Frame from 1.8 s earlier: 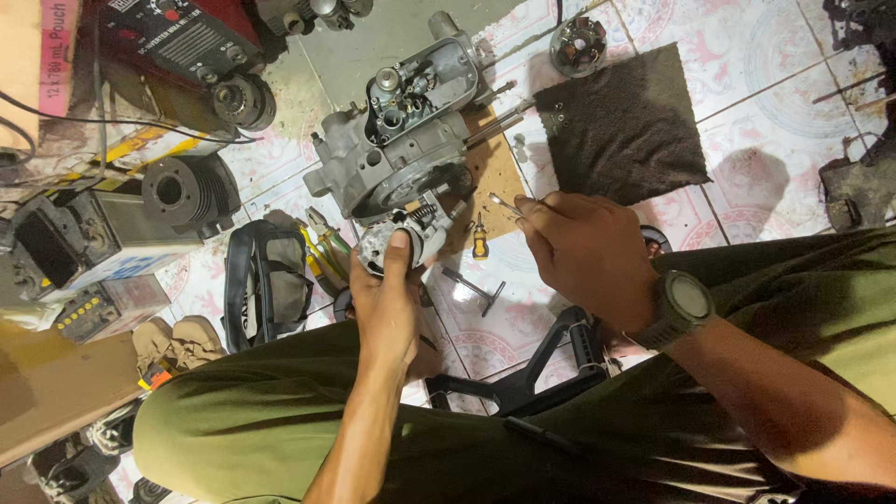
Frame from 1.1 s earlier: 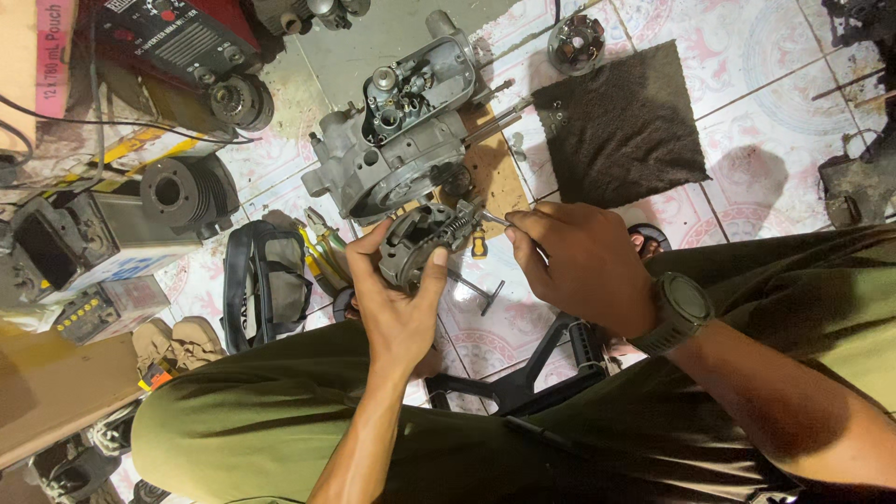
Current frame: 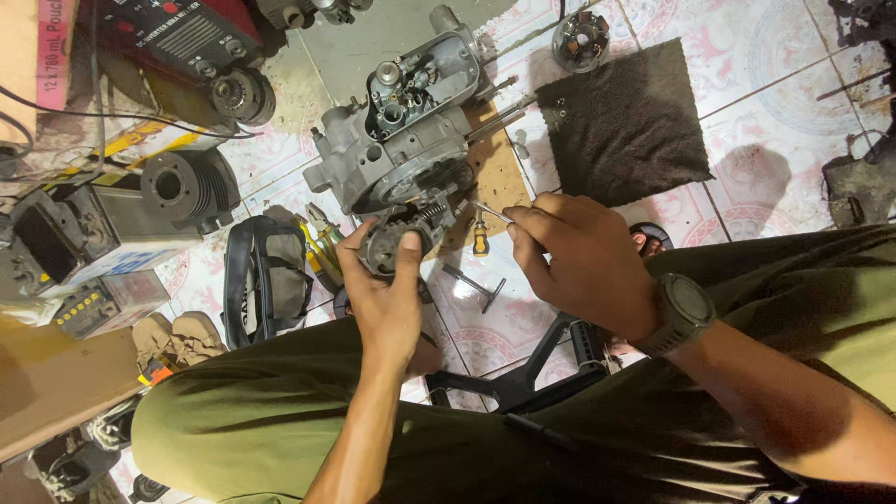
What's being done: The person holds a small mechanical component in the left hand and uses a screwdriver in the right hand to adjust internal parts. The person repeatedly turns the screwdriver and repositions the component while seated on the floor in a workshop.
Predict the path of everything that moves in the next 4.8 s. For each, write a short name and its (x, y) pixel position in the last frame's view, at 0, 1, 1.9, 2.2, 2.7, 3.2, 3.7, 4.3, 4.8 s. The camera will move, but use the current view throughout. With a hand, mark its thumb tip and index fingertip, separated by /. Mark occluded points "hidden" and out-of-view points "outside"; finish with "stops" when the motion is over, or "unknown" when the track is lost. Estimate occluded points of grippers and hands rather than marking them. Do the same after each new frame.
gray metal engine component with spring: (405, 237) (422, 241) (427, 239) (418, 241) (407, 236) (424, 237) (418, 239) (419, 237) (433, 244)
left hand: (411, 239)/(375, 226) (411, 243)/(406, 242) (442, 254)/(385, 221) (410, 239)/(404, 229) (414, 240)/(377, 223) (445, 250)/(394, 219) (410, 229)/(421, 229) (431, 245)/(383, 219) (454, 258)/(397, 220)

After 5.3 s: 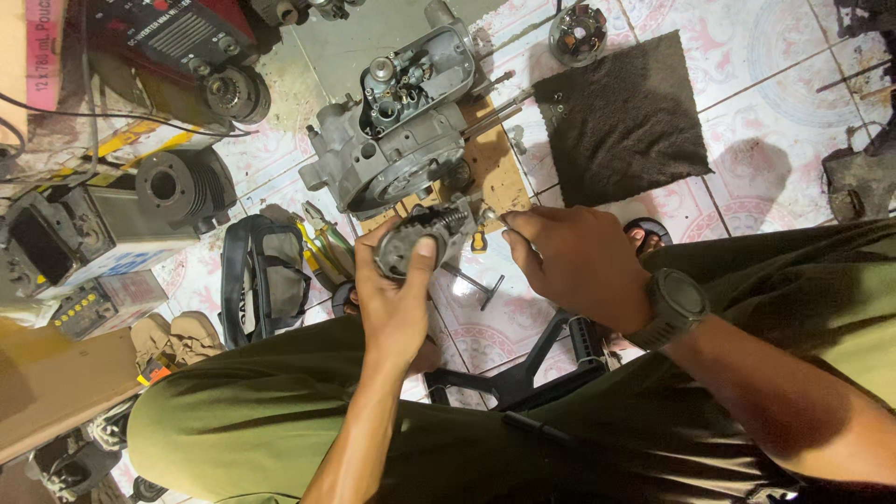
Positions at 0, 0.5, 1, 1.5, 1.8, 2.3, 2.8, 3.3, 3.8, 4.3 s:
left hand: (431, 244)/(400, 227) (411, 236)/(380, 225) (443, 253)/(387, 219) (446, 254)/(391, 225) (412, 233)/(412, 233) (433, 245)/(383, 219) (459, 261)/(399, 223) (422, 248)/(390, 229) (413, 239)/(377, 223) (450, 257)/(394, 221)

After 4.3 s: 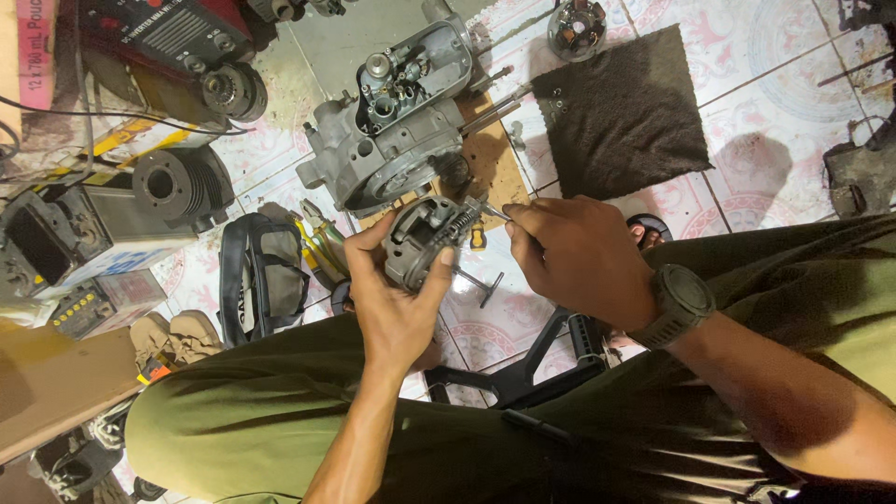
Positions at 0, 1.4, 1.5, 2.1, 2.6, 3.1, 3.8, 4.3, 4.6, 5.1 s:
gray metal engine component with spring: (426, 239) (405, 234) (410, 233) (420, 239) (402, 233) (420, 238) (404, 232) (416, 236) (424, 239) (400, 232)
small silver wrench: (510, 220) (506, 216) (506, 217) (506, 220) (506, 212) (510, 220) (508, 213) (508, 217) (511, 222) (512, 200)
left hand: (448, 255)/(391, 219) (410, 237)/(373, 220) (415, 241)/(372, 218) (424, 248)/(395, 231) (401, 233)/(377, 223) (433, 244)/(383, 216) (399, 234)/(385, 232) (431, 247)/(383, 219) (441, 255)/(393, 225) (392, 227)/(399, 225)
right hand: (512, 225)/(506, 218) (509, 223)/(502, 218) (511, 223)/(504, 217) (510, 230)/(501, 219) (511, 218)/(503, 216) (513, 226)/(503, 214) (506, 223)/(503, 215) (506, 225)/(503, 216) (508, 225)/(506, 219) (520, 209)/(506, 195)

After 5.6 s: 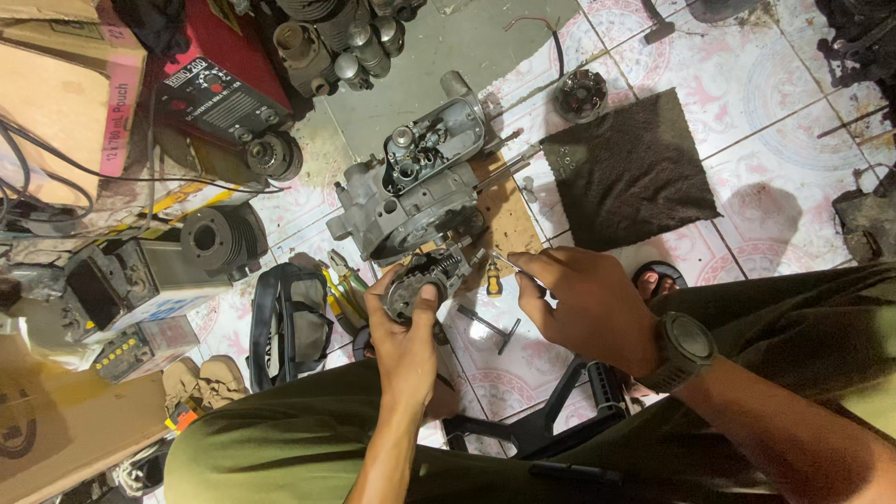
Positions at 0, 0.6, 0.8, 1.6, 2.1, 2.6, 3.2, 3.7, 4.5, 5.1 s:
left hand: (429, 289)/(397, 267) (451, 297)/(406, 270) (434, 297)/(414, 283) (428, 287)/(397, 270) (452, 299)/(400, 269) (420, 277)/(422, 273) (447, 296)/(403, 269) (450, 298)/(409, 271) (431, 289)/(398, 270) (455, 301)/(406, 267)

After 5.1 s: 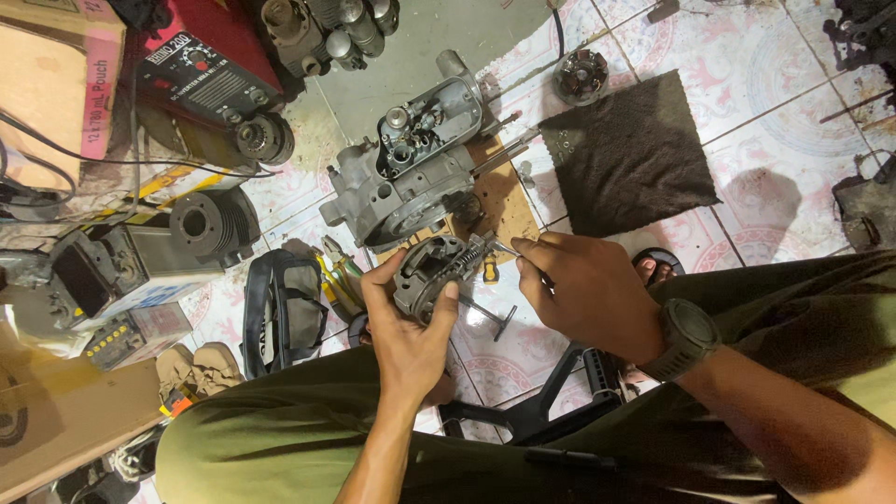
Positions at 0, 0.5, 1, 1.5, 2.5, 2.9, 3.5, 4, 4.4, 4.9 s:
gray metal engine component with spring: (435, 274) (436, 276) (427, 278) (414, 267) (428, 273) (438, 278) (414, 269) (430, 273) (413, 262) (416, 270)
small silver wrench: (519, 255) (519, 254) (514, 261) (515, 238) (517, 255) (525, 256) (512, 257) (518, 251) (535, 203) (529, 236)
left hand: (452, 290)/(402, 254) (455, 294)/(404, 254) (417, 280)/(401, 256) (412, 278)/(394, 256) (441, 291)/(396, 244) (452, 301)/(411, 251) (407, 262)/(416, 252) (422, 270)/(442, 266) (406, 262)/(420, 258) (413, 274)/(398, 257)
right hand: (518, 258)/(513, 249) (520, 260)/(509, 247) (510, 269)/(503, 246) (536, 255)/(505, 213) (516, 255)/(511, 245) (526, 259)/(521, 252) (512, 261)/(504, 245) (517, 251)/(506, 239) (543, 216)/(530, 199) (532, 233)/(526, 225)

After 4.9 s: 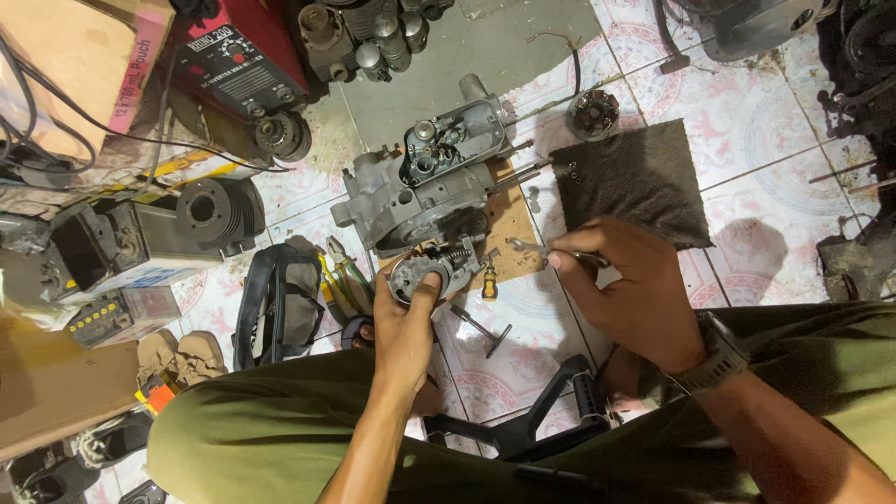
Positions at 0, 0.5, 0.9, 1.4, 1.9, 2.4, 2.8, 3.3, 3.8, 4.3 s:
gray metal engine component with spring: (431, 274) (439, 276) (438, 275) (435, 275) (427, 268) (439, 273) (437, 273) (447, 275) (441, 274) (450, 277)
small silver wrench: (552, 251) (544, 260) (535, 270) (529, 269) (543, 245) (538, 261) (537, 266) (543, 251) (539, 255) (536, 259)
left hand: (429, 277)/(414, 260) (450, 286)/(420, 249) (449, 285)/(419, 250) (432, 274)/(431, 265) (420, 274)/(408, 259) (449, 285)/(413, 253) (446, 284)/(411, 258) (436, 273)/(451, 272) (440, 280)/(421, 266) (455, 291)/(418, 263)
right hand: (555, 249)/(550, 241) (547, 259)/(538, 249) (534, 273)/(524, 263) (530, 272)/(527, 259) (548, 248)/(542, 243) (538, 263)/(533, 256) (530, 268)/(533, 256) (546, 249)/(550, 251) (537, 261)/(540, 254) (535, 263)/(536, 255)

